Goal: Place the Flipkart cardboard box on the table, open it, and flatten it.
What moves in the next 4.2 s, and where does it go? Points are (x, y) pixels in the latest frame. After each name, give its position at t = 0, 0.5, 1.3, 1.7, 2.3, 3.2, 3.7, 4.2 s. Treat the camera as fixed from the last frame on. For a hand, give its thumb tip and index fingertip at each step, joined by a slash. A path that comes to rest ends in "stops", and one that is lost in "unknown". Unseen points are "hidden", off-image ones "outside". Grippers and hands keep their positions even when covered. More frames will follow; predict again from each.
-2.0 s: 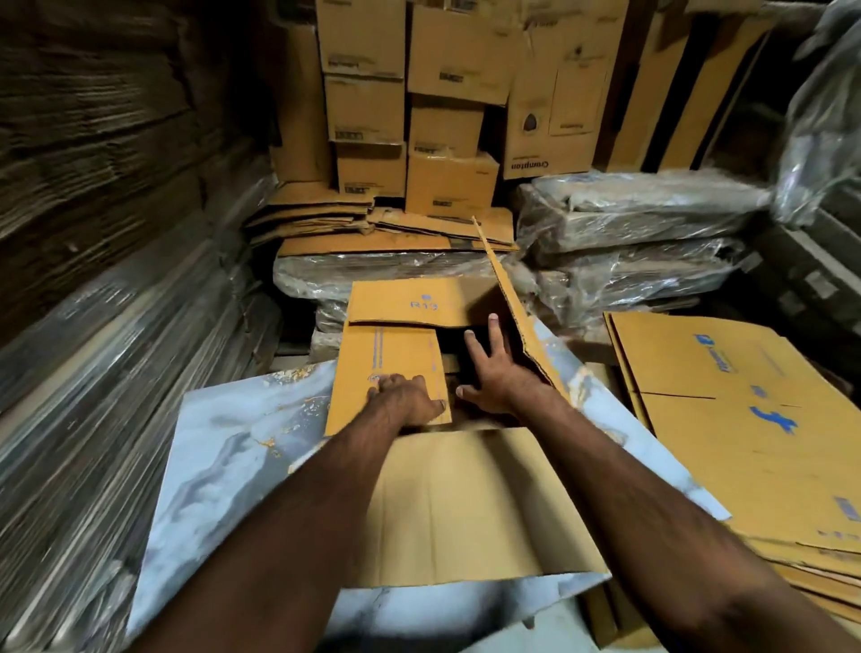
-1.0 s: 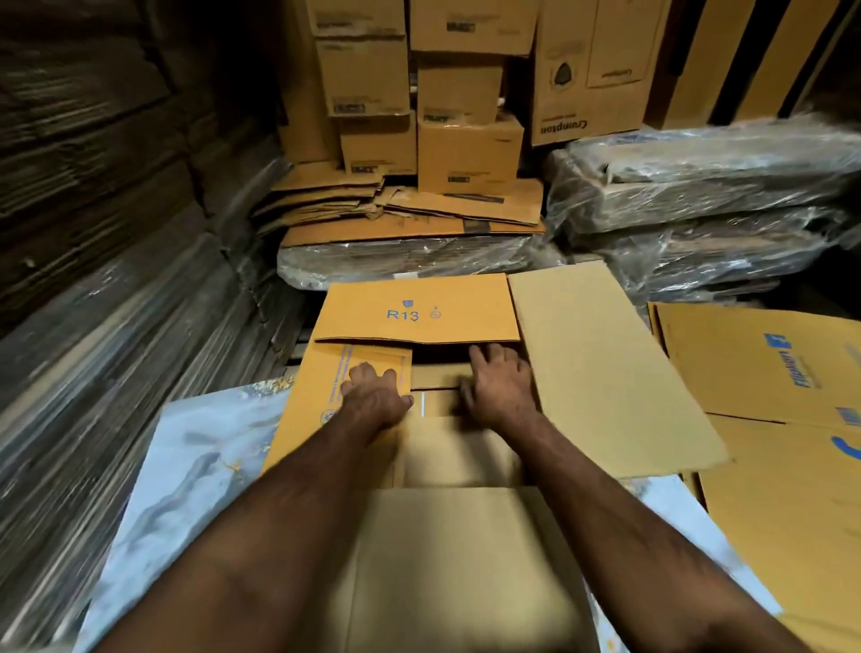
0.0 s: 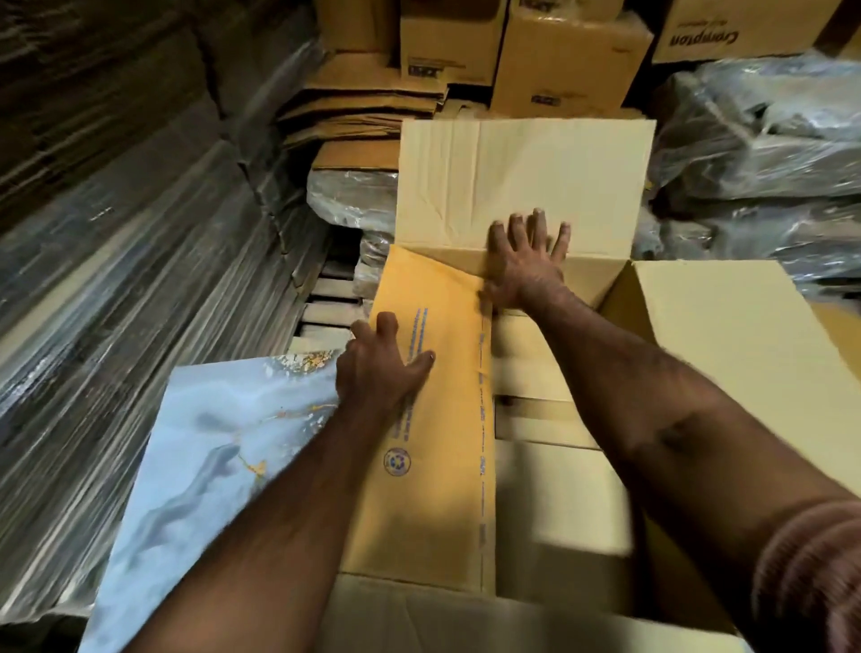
Flipkart cardboard box: (545, 411) (544, 415) (543, 462) (544, 506) (500, 464) (571, 467) (693, 376) (756, 357)
left hand: (431, 353)/(388, 330) (421, 344)/(388, 328) (392, 411)/(377, 402) (371, 393)/(363, 363) (309, 451)/(277, 439) (385, 437)/(394, 433) (423, 384)/(430, 359) (421, 374)/(427, 353)
right hand: (486, 287)/(500, 224) (481, 296)/(495, 241) (558, 431)/(500, 414) (458, 430)/(371, 416) (397, 468)/(382, 480) (426, 614)/(490, 512) (529, 481)/(566, 411) (633, 400)/(653, 339)

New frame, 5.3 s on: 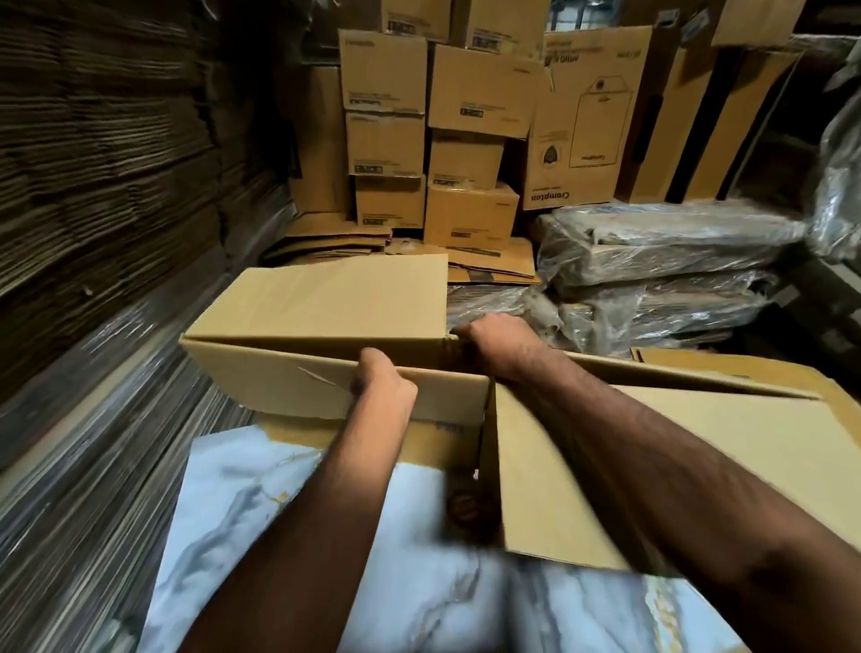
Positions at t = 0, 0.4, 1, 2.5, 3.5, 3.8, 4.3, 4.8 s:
Flipkart cardboard box: (478, 377) (476, 398) (477, 476) (516, 505) (489, 334) (524, 393) (546, 447) (544, 454)
left hand: (376, 350)/(380, 352) (434, 433)/(447, 434) (326, 554)/(345, 552) (287, 447)/(307, 463) (482, 373)/(491, 372) (497, 478)/(503, 473) (489, 579)/(499, 575) (479, 596)/(487, 589)
right hand: (475, 352)/(456, 332) (479, 422)/(472, 397) (498, 520)/(491, 513) (352, 553)/(379, 501) (610, 499)/(624, 437) (719, 585)/(663, 526) outside/(622, 576) outside/(711, 645)

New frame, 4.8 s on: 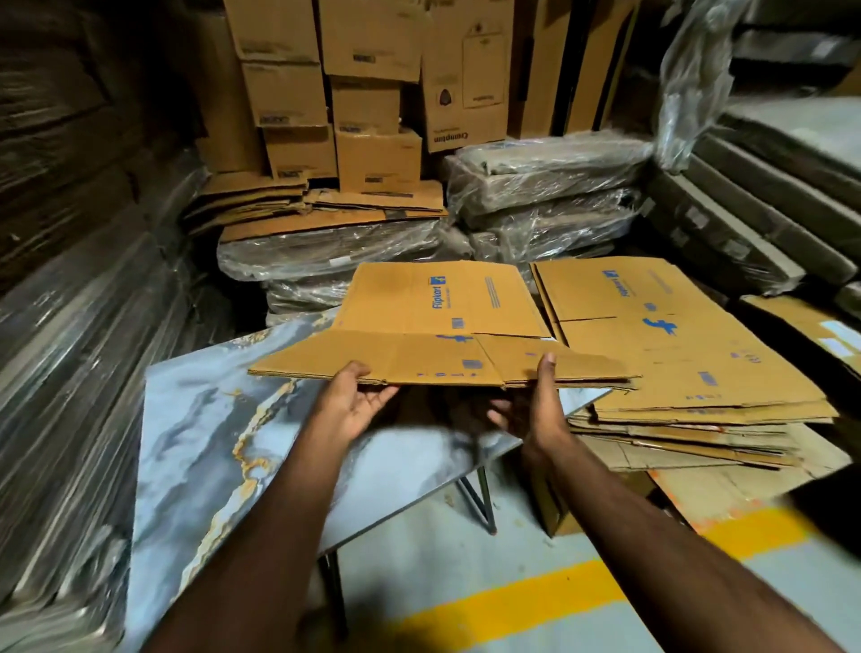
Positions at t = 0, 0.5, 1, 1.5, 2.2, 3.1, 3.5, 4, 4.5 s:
Flipkart cardboard box: (444, 330) (435, 328) (489, 274) (597, 259) (616, 313) (631, 332) stops
left hand: (373, 372)/(377, 366) (368, 381)/(368, 368) (479, 288)/(471, 279) (610, 260)/(605, 254) (590, 312)/(581, 310) (635, 340)/(622, 342) (535, 339)/(537, 331) (167, 642)/(176, 615) outside
right hand: (541, 356)/(510, 370) (509, 375)/(507, 356) (605, 285)/(603, 259) (724, 261)/(735, 235) (738, 301)/(742, 302) (694, 352)/(689, 350) (562, 318)/(555, 315) (236, 556)/(225, 564) outside

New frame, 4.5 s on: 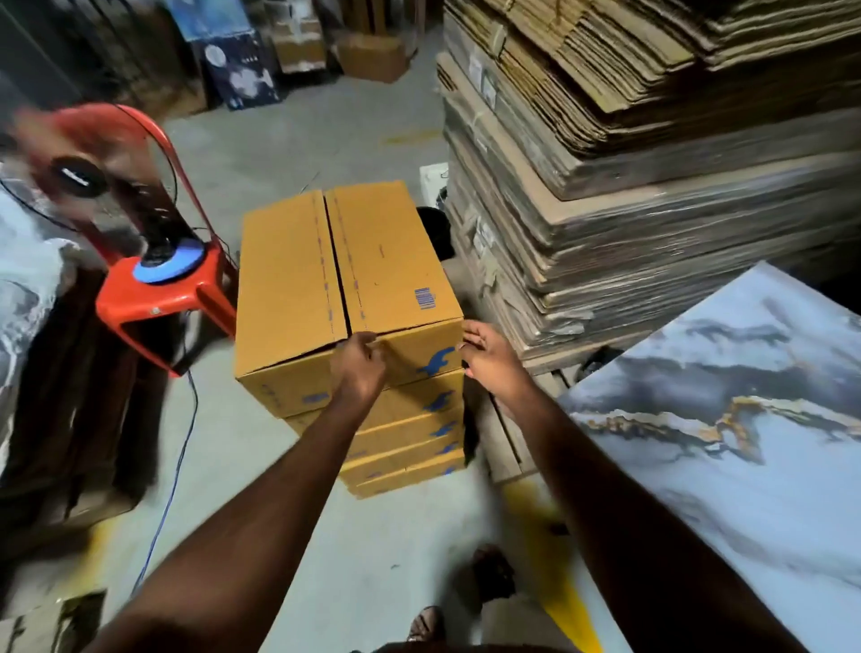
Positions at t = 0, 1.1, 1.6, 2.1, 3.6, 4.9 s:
Flipkart cardboard box: (343, 289) (359, 279) (393, 252) (678, 398) outside outside
left hand: (376, 348)/(374, 340) (245, 317)/(222, 326) (203, 257)/(186, 254) (430, 428)/(395, 401) outside outside
right hand: (458, 350)/(457, 328) (450, 273)/(480, 273) (545, 290)/(562, 296) outside outside outside

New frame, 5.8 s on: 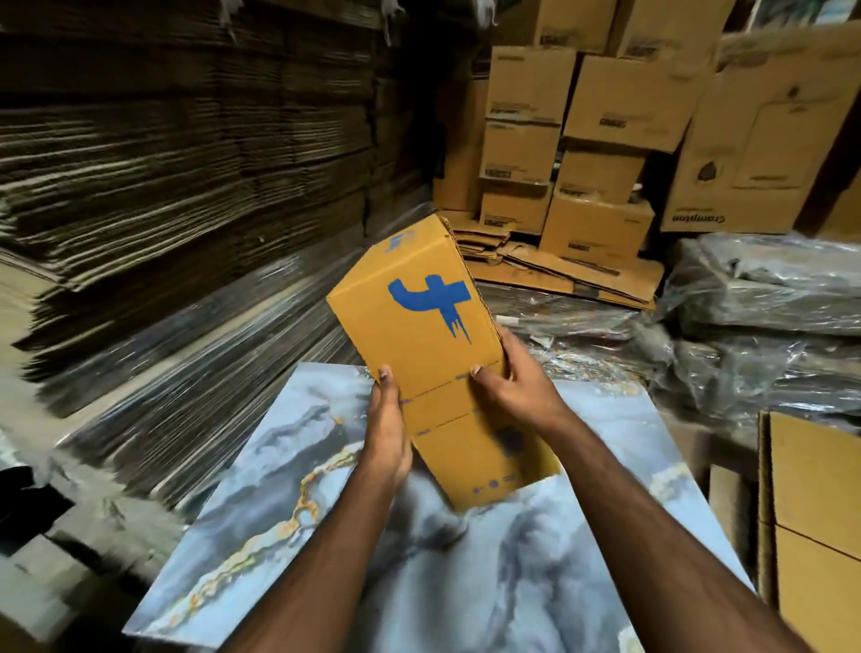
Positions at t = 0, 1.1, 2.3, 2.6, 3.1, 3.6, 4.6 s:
Flipkart cardboard box: (437, 357) (473, 421) (484, 405) (482, 403) (477, 401) (475, 414) (459, 430)
left hand: (384, 368)/(402, 362) (460, 498)/(454, 518) (479, 407)/(442, 393) (465, 373)/(436, 375) (466, 372)/(443, 368) (453, 367)/(437, 365) (437, 448)/(449, 370)
right hand: (469, 366)/(481, 324) (492, 443)/(475, 441) (490, 398)/(478, 396) (447, 411)/(452, 400) (454, 384)/(463, 375) (444, 399)/(449, 393) (439, 406)/(450, 400)

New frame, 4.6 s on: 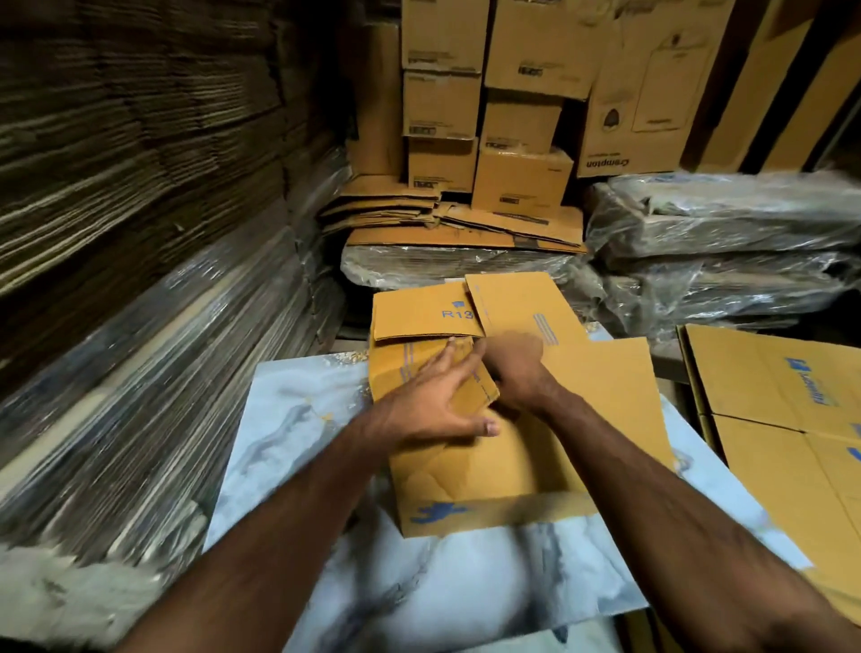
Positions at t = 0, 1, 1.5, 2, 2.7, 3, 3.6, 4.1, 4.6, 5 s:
Flipkart cardboard box: (504, 397) (516, 431) (523, 423) (512, 399) (509, 386) (521, 395) (519, 394) (515, 374) (500, 363) (502, 357)
left hand: (495, 420)/(479, 339) (439, 415)/(445, 400) (448, 474)/(439, 453) (445, 403)/(429, 389) (443, 367)/(410, 361) (447, 373)/(410, 356) (447, 374)/(401, 353) (408, 330)/(382, 337) (402, 331)/(387, 330) (401, 328)/(388, 328)
right hand: (477, 378)/(480, 369) (538, 538)/(537, 533) (518, 556)/(524, 496) (450, 367)/(470, 341) (513, 325)/(537, 292) (569, 365)/(591, 322) (505, 384)/(504, 345) (479, 346)/(474, 304) (444, 291)/(454, 271) (468, 292)/(474, 285)

